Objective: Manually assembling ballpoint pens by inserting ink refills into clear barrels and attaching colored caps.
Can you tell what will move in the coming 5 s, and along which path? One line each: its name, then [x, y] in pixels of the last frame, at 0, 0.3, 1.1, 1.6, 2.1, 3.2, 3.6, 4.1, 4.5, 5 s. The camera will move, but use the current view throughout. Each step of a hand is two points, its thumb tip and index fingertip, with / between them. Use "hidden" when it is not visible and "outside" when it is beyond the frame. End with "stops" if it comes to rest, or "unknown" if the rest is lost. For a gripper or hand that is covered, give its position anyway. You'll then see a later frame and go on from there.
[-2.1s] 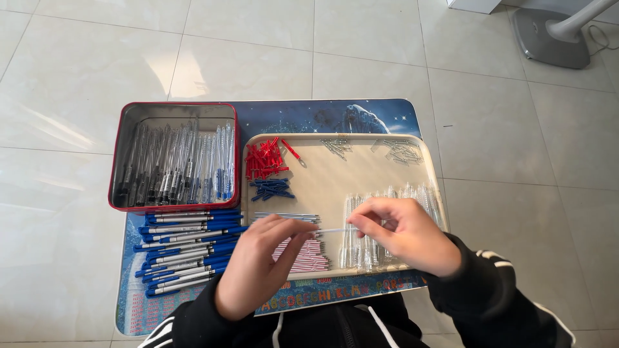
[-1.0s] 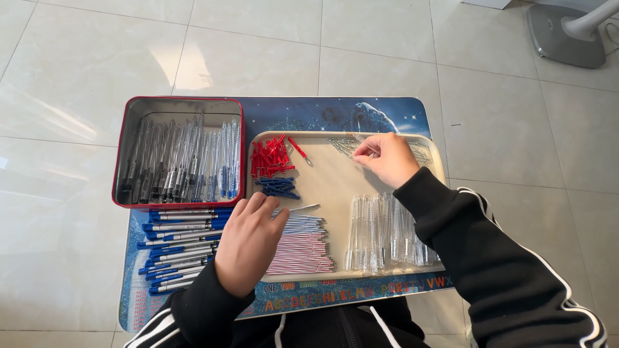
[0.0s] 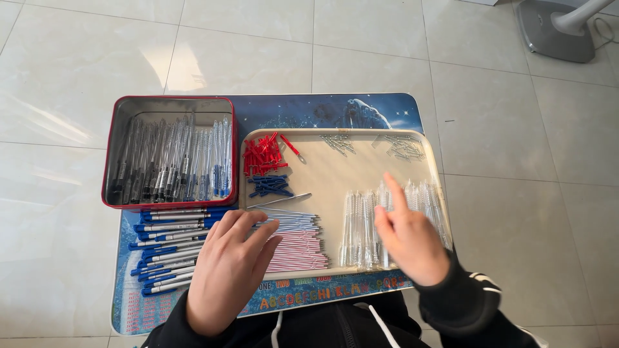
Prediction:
clear pen barrel: [383, 196] [367, 207] hidden hidden hidden hidden hidden hidden hidden hidden
clear pen barrel: hidden hidden hidden hidden hidden [394, 250] [392, 251] [399, 241] [406, 235] [416, 225]
left hand: [279, 238]/[275, 225] [276, 240]/[273, 226] [185, 180]/[190, 187] [201, 182]/[190, 190] [202, 180]/[190, 186] [333, 271]/[339, 260] [338, 270]/[334, 258] [326, 257]/[330, 254] [328, 272]/[327, 261] [256, 198]/[256, 203]
right hand: [380, 212]/[386, 175] [360, 217]/[370, 185] [359, 220]/[388, 175] [361, 222]/[388, 178] [360, 224]/[382, 181] [378, 259]/[366, 248] [376, 263]/[364, 250] [389, 248]/[381, 246] [395, 241]/[386, 237] [410, 229]/[397, 227]

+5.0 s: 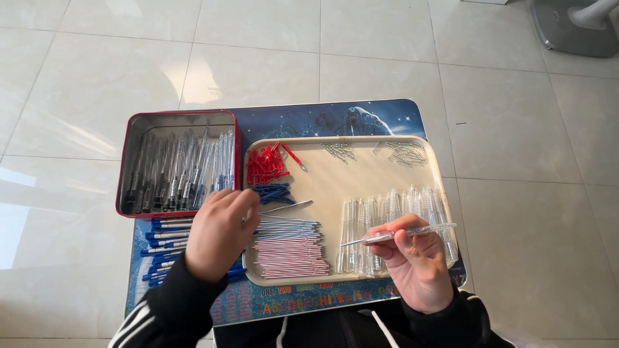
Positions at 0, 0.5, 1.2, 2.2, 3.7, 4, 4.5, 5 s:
clear pen barrel: [406, 232] [403, 233] [476, 213] [412, 199] [356, 135] [381, 183] [377, 220] hidden
thin ink refill: [355, 243] [339, 237] [320, 239] [291, 206] hidden hidden hidden hidden
left hand: [253, 207]/[251, 212] [298, 219]/[302, 212] [305, 245]/[311, 243] [269, 213]/[273, 209] [273, 237]/[269, 230] [277, 245]/[272, 236] [262, 235]/[260, 227] [190, 185]/[198, 190]
right hand: [400, 236]/[387, 234] [376, 236]/[367, 232] [439, 218]/[421, 218] [379, 207]/[373, 200] [350, 152]/[359, 135] [395, 203]/[391, 166] [374, 238]/[377, 203] [373, 238]/[386, 199]

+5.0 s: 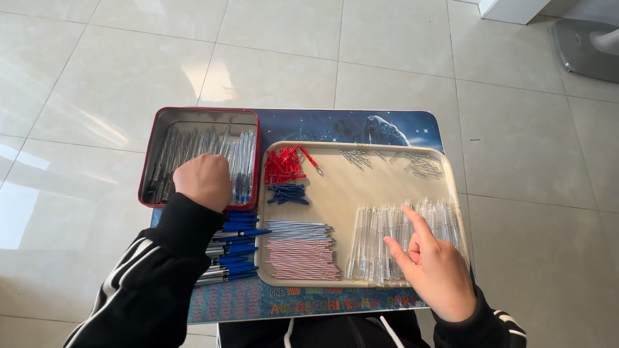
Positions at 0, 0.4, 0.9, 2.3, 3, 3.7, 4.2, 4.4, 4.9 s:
clear pen barrel: hidden [227, 134] [406, 262] [428, 251] [416, 249] [511, 219] [413, 209] [416, 185] [387, 144]
thin ink refill: hidden hidden hidden [375, 255] [351, 250] [343, 248] [316, 217] hidden hidden
left hand: [213, 179]/[220, 185] [226, 160]/[216, 166] [363, 281]/[358, 266] [288, 203]/[286, 209] [346, 258]/[362, 240] [330, 254]/[340, 252] [295, 221]/[302, 217] [283, 222]/[291, 217] [276, 229]/[289, 220]
right hand: [390, 245]/[405, 208] [391, 247]/[390, 223] [412, 260]/[389, 257] [431, 250]/[413, 244] [403, 251]/[387, 246] [491, 214]/[464, 226] [383, 209]/[374, 205] [395, 188]/[392, 179] [380, 157]/[379, 152]

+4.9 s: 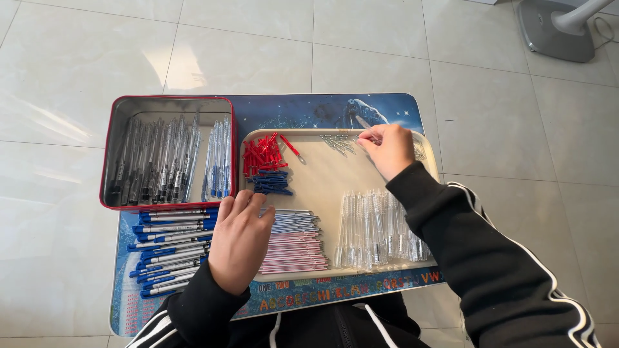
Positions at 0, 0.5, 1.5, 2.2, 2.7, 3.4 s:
clear pen barrel: [368, 128] [374, 157] hidden hidden hidden hidden
clear pen with blue clicker: hidden hidden hidden [203, 144] [382, 242] [388, 254]
left hand: [258, 222]/[271, 213] [271, 229]/[268, 216] [208, 188]/[203, 184] [205, 163]/[196, 177] [363, 272]/[345, 266] [342, 272]/[341, 257]
right hand: [361, 141]/[360, 137] [387, 174]/[372, 159] [350, 230]/[363, 207] [371, 228]/[372, 205] [361, 258]/[349, 252] [383, 263]/[377, 254]

